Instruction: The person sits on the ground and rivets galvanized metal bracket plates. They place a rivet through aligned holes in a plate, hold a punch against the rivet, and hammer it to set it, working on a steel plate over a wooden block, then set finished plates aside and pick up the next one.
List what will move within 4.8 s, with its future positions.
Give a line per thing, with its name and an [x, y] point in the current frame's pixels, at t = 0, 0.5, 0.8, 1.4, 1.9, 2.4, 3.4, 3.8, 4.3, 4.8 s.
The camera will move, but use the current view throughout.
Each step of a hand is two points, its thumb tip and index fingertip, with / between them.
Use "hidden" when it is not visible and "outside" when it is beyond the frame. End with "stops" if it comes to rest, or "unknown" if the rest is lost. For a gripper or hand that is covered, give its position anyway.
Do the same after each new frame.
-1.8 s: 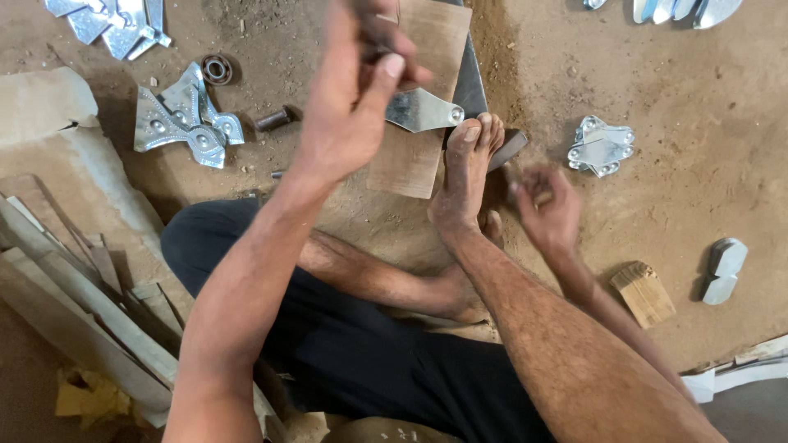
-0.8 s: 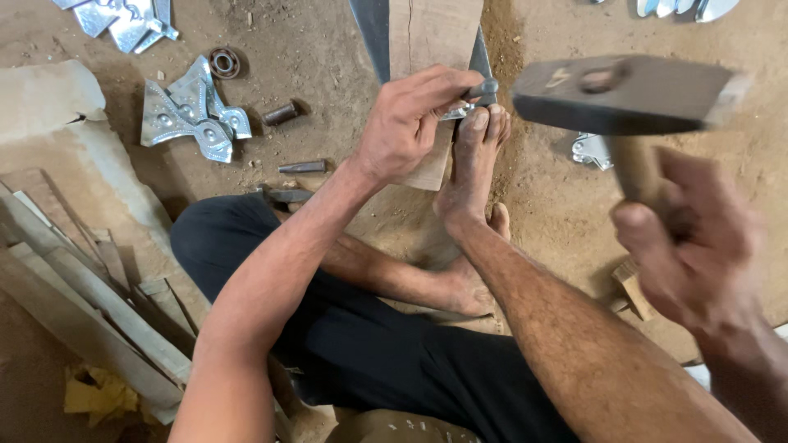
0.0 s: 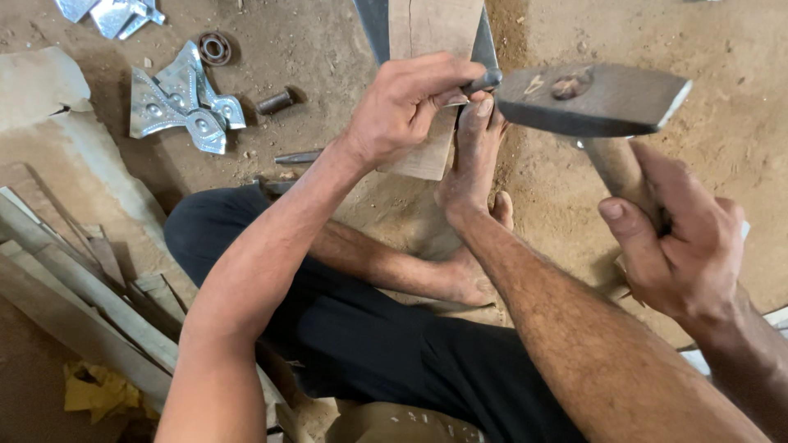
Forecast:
hammer with wooden handle: [601, 126] [584, 100] [583, 116] [582, 109] [689, 130] [576, 119] [587, 104] [763, 118] [591, 160] [538, 163]
steel punch rod: [480, 82] [471, 82] [440, 28] [464, 70] [472, 73] [468, 75] [467, 57] [470, 62] outside [541, 35]
left hand: [448, 89]/[479, 68] [440, 91]/[483, 68] [436, 60]/[458, 46] [431, 80]/[466, 59] [420, 83]/[464, 58] [426, 88]/[466, 65] [437, 70]/[466, 49] [434, 74]/[465, 49] [429, 11]/outside [476, 55]/[508, 19]
right hand: [615, 193]/[641, 149] [624, 188]/[634, 145] [599, 192]/[622, 141] [596, 189]/[620, 131] [617, 171]/[634, 166] [594, 189]/[618, 131] [599, 184]/[624, 133] [666, 198]/[676, 159] [585, 197]/[602, 187] [527, 120]/[530, 102]

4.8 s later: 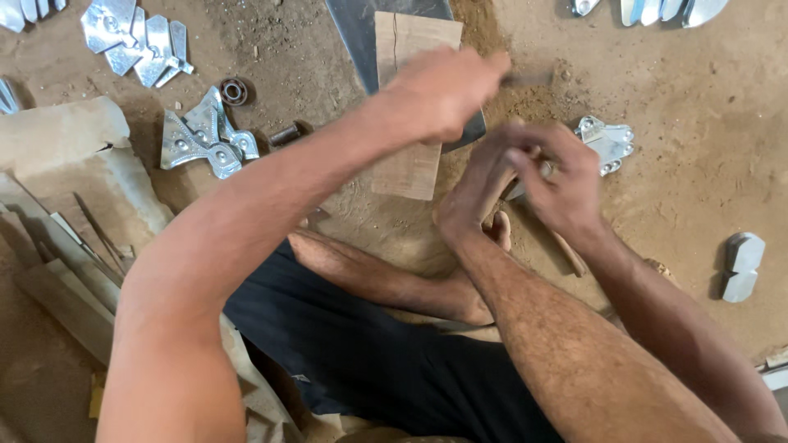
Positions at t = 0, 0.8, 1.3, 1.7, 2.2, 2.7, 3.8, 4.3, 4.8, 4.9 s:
hammer with wooden handle: [542, 221] [542, 221] [542, 221] [551, 194] [598, 162] [555, 168] [534, 138] [526, 146] [598, 160] [624, 151]
steel punch rod: [520, 80] [336, 88] [390, 52] [450, 112] [460, 110] [451, 116] [429, 92] [445, 106] stops
left hand: [463, 99]/[490, 68] [385, 106]/[354, 121] [401, 85]/[413, 60] [433, 120]/[451, 99] [420, 123]/[454, 100] [425, 124]/[454, 105] [420, 108]/[436, 94] [421, 115]/[443, 96] [405, 120]/[438, 97] [404, 122]/[439, 98]
right hand: [513, 153]/[515, 138] [454, 125]/[457, 112] [534, 214]/[553, 197] [567, 232]/[574, 226] [622, 227]/[634, 190] [589, 216]/[612, 182] [570, 203]/[589, 156] [561, 205]/[582, 161] [599, 208]/[602, 176] [579, 196]/[586, 165]

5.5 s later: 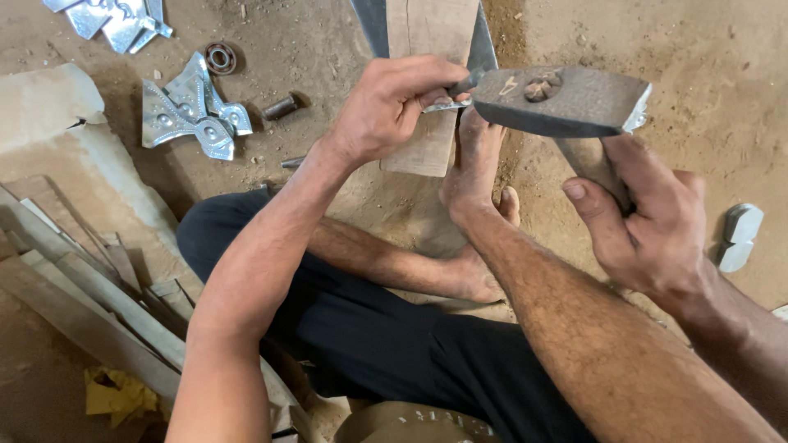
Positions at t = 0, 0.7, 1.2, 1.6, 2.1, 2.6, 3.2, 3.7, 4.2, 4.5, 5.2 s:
hammer with wooden handle: [571, 126] [677, 124] [591, 121] [679, 134] [588, 172] [552, 175] stops
steel punch rod: [465, 84] [472, 86] [468, 73] [470, 79] [413, 24] [371, 25] [455, 245] [412, 90] [383, 61] [365, 48] [351, 14]
diamond-shaped metal plate: [443, 103] [443, 103] [443, 103] [443, 103] [443, 103] [440, 82] [540, 112] [597, 24] [584, 20] stops
diamond-shaped metal plate: hidden hidden hidden hidden hidden hidden hidden [609, 121] [601, 118] [602, 118] [434, 71]
cracked wooden board: [428, 49] [428, 49] [428, 49] [428, 49] [428, 49] [428, 49] [428, 49] [440, 40] [443, 22] [444, 17] [442, 26]
left hand: [434, 90]/[466, 76] [435, 93]/[466, 74] [441, 87]/[466, 71] [426, 91]/[465, 69] [424, 49]/[436, 33] [402, 85]/[369, 69] [456, 194]/[432, 195] [465, 130]/[404, 62] [413, 109]/[390, 52] [419, 103]/[379, 32] [402, 54]/[361, 58]
right hand: [581, 186]/[602, 151] [594, 160]/[607, 118] [591, 177]/[605, 143] [642, 204]/[641, 192] [578, 194]/[597, 197] [475, 109]/[480, 71] [538, 100]/[557, 101] [598, 34]/[611, 24] [607, 119]/[631, 93] [618, 122]/[630, 108] [457, 78]/[466, 70]

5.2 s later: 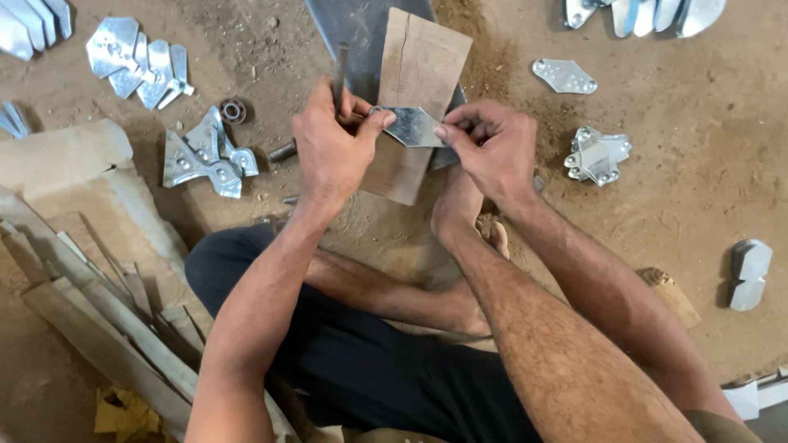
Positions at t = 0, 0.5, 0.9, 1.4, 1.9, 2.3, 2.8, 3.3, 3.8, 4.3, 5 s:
hammer with wooden handle: [537, 185] [537, 185] [526, 212] [532, 188] [490, 146] [526, 171] [493, 157] [511, 159] [519, 150] [514, 143] [530, 152]
steel punch rod: [340, 76] [298, 51] [437, 95] [450, 121] [449, 119] [458, 126] [453, 129] [442, 109] [445, 115] [442, 117] [445, 129]
diamond-shaped metal plate: [414, 127] [430, 141] stops
left hand: [388, 109]/[350, 114] [358, 80]/[336, 65] [431, 118]/[451, 105] [430, 129]/[449, 109] [424, 126]/[455, 106] [422, 137]/[453, 118] [424, 129]/[462, 115] [427, 118]/[448, 103] [423, 122]/[448, 109] [417, 118]/[445, 105] [419, 135]/[448, 122]
right hand: [443, 129]/[452, 121] [569, 145]/[570, 148] [542, 237]/[556, 221] [583, 239]/[599, 210] [588, 201]/[592, 163] [588, 225]/[603, 185] [566, 201]/[567, 160] [565, 208]/[576, 162] [565, 206]/[577, 162] [570, 199]/[574, 166] [566, 209]/[577, 164]

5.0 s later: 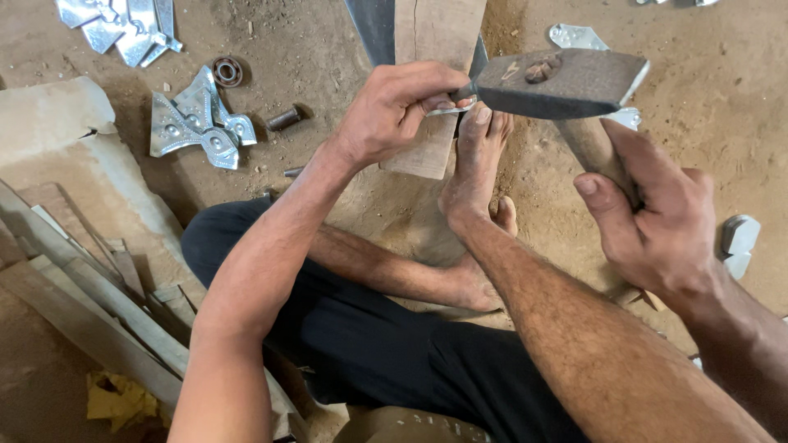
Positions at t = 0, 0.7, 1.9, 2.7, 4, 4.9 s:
hammer with wooden handle: [573, 108] [576, 116] [552, 198] [552, 198] [584, 176] [601, 143]
steel punch rod: [464, 91] [461, 67] [528, 33] [352, 67] [466, 102] [479, 106]
left hand: [434, 98]/[469, 82] [436, 83]/[465, 64] [461, 80]/[494, 31] [396, 94]/[364, 102] [436, 107]/[464, 87] [443, 112]/[473, 97]
right hand: [591, 174]/[602, 127] [586, 176]/[601, 132] [567, 182]/[577, 163] [473, 116]/[481, 102] [586, 220]/[598, 206] [607, 199]/[624, 153]

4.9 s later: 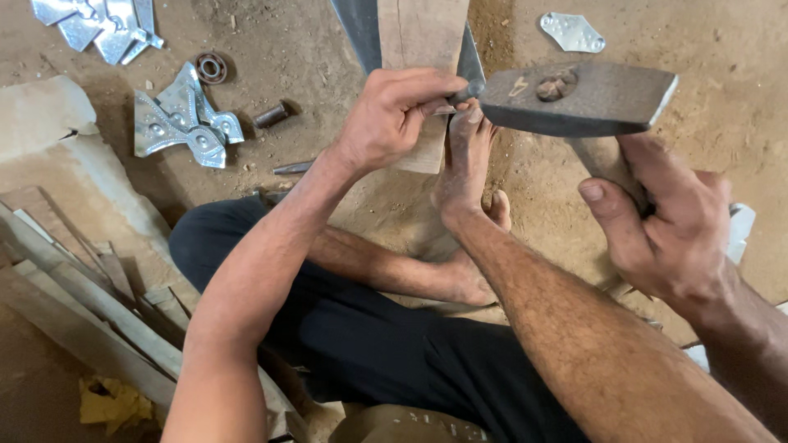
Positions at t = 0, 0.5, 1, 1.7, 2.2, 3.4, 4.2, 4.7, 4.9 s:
hammer with wooden handle: [587, 126] [557, 102] [586, 113] [711, 127] [586, 120] [640, 126] [674, 136] [561, 172] [520, 187]
steel punch rod: [467, 92] [454, 94] [451, 73] [457, 78] [450, 79] [458, 87] [457, 84] [372, 2] [331, 16]
left hand: [430, 99]/[461, 83] [437, 94]/[464, 80] [433, 84]/[456, 70] [415, 85]/[451, 69] [424, 93]/[448, 80] [424, 96]/[455, 77] [420, 93]/[452, 77] [387, 26]/[394, 4] [359, 34]/[332, 14]
right hand: [597, 184]/[613, 137] [591, 171]/[594, 142] [593, 173]/[611, 131] [638, 190]/[632, 156] [591, 182]/[612, 143] [577, 166]/[589, 118] [610, 171]/[611, 145] [556, 202]/[570, 180] [545, 187]/[554, 166]

